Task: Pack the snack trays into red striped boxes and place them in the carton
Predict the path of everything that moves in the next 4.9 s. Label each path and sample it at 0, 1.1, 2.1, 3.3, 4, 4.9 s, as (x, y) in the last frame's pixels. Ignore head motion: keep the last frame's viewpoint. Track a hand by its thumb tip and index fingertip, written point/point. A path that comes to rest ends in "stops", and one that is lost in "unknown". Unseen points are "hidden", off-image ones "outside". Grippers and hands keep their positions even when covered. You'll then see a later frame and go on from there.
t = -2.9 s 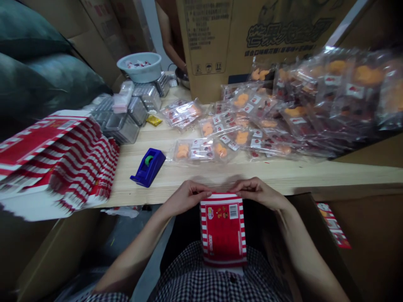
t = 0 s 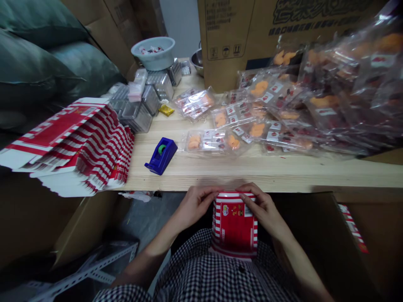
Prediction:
red striped box: (235, 225) (236, 224) (220, 205) (211, 211) (208, 217) (239, 189)
left hand: (219, 194)/(226, 189) (227, 198)/(225, 190) (169, 172)/(161, 165) (160, 187)/(162, 186) (202, 197)/(189, 184) (215, 186)/(209, 170)
right hand: (243, 194)/(238, 193) (245, 194)/(242, 193) (236, 190)/(231, 187) (228, 200)/(221, 198) (217, 207)/(201, 200) (277, 184)/(275, 171)

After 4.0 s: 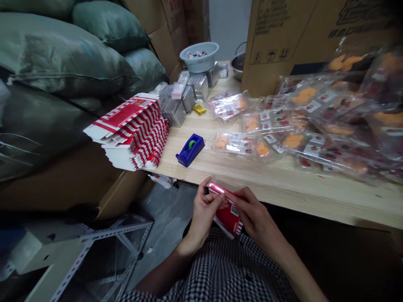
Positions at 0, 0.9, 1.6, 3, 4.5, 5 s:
red striped box: (227, 213) (263, 196) (263, 184) (245, 178) (239, 177) (244, 178)
clear wrapped snack tray: (233, 144) (233, 144) (233, 144) (234, 143) (237, 121) (245, 165)
left hand: (225, 193)/(212, 179) (237, 187)/(234, 170) (244, 182)/(243, 183) (210, 147)/(216, 138) (225, 125)/(226, 124) (230, 163)/(235, 165)
right hand: (238, 206)/(223, 195) (309, 201)/(309, 187) (293, 196)/(295, 184) (258, 199)/(260, 182) (257, 199)/(257, 183) (277, 196)/(276, 185)

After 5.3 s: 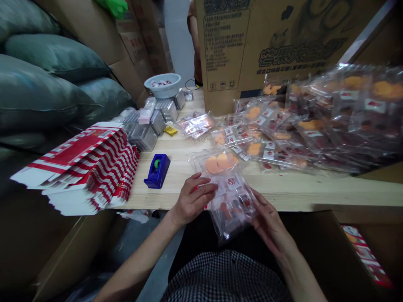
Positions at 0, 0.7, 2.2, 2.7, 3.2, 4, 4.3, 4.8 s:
clear wrapped snack tray: (225, 193) (165, 205) (184, 217) (198, 199) (195, 201) (121, 201) (125, 195) (147, 192)
left hand: (211, 196)/(216, 196) (167, 209)/(167, 192) (176, 214)/(177, 203) (182, 198)/(182, 188) (140, 212)/(167, 201) (113, 218)/(118, 207) (114, 215)/(120, 203) (138, 207)/(141, 201)
right hand: (255, 198)/(247, 187) (216, 229)/(210, 213) (215, 225)/(213, 205) (225, 203)/(224, 190) (223, 208)/(223, 191) (228, 211)/(213, 184) (233, 193)/(219, 178) (231, 181)/(228, 173)

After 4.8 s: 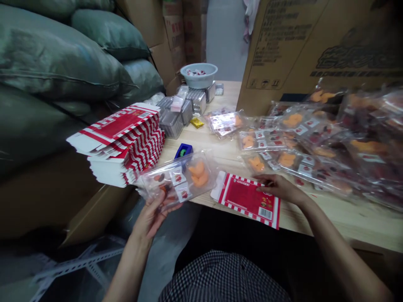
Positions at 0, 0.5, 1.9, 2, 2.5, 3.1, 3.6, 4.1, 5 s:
red striped box: (248, 199) (248, 190) (249, 201) (248, 201) (249, 201) (250, 199) (250, 198) (256, 198) (268, 177)
clear wrapped snack tray: (179, 180) (206, 211) (198, 194) (198, 194) (204, 190) (215, 188) (221, 189) hidden hidden
left hand: (166, 193)/(167, 187) (192, 219)/(196, 207) (188, 195)/(187, 185) (189, 194)/(189, 184) (199, 192)/(201, 182) (207, 187)/(206, 179) (221, 187)/(223, 184) (234, 186)/(237, 187) (251, 174)/(248, 152)
right hand: (256, 188)/(252, 179) (262, 189)/(240, 184) (239, 216)/(236, 179) (239, 216)/(237, 179) (240, 218)/(234, 181) (240, 213)/(238, 179) (240, 212)/(238, 179) (243, 210)/(244, 177) (291, 185)/(295, 169)

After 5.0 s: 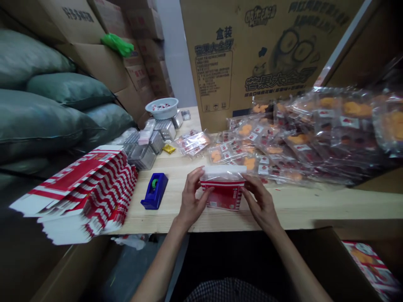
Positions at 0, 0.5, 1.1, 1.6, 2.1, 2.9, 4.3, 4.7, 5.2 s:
red striped box: (223, 188) (222, 185) (223, 185) (222, 187) (221, 185) (223, 187) (235, 290) outside (236, 295)
left hand: (210, 188)/(201, 170) (208, 189)/(196, 174) (207, 191)/(210, 178) (209, 183)/(212, 182) (207, 174)/(205, 168) (209, 174)/(210, 166) (213, 234)/(215, 219) (212, 240)/(215, 242) (226, 245)/(235, 233)
right hand: (243, 189)/(242, 175) (246, 188)/(250, 178) (241, 185)/(234, 178) (236, 181)/(240, 192) (237, 181)/(237, 188) (240, 179)/(239, 177) (242, 230)/(239, 225) (240, 242)/(236, 241) (240, 238)/(235, 233)

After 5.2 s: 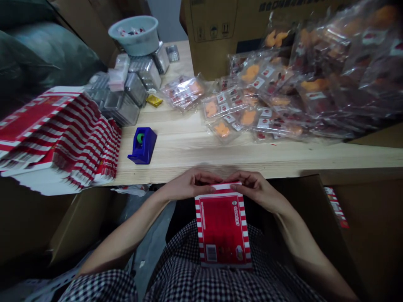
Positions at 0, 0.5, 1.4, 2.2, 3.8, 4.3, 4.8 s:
red striped box: (223, 228) (222, 227) (226, 243) (228, 245) (221, 261) (218, 208) (215, 162)
left hand: (216, 192)/(226, 182) (215, 188)/(222, 183) (205, 208)/(215, 193) (208, 201)/(214, 192) (205, 213)/(210, 206) (141, 158)/(129, 154) (126, 149)/(129, 150)
right hand: (231, 187)/(226, 183) (231, 185)/(226, 181) (247, 200)/(232, 192) (245, 204)/(234, 196) (235, 218)/(228, 207) unknown

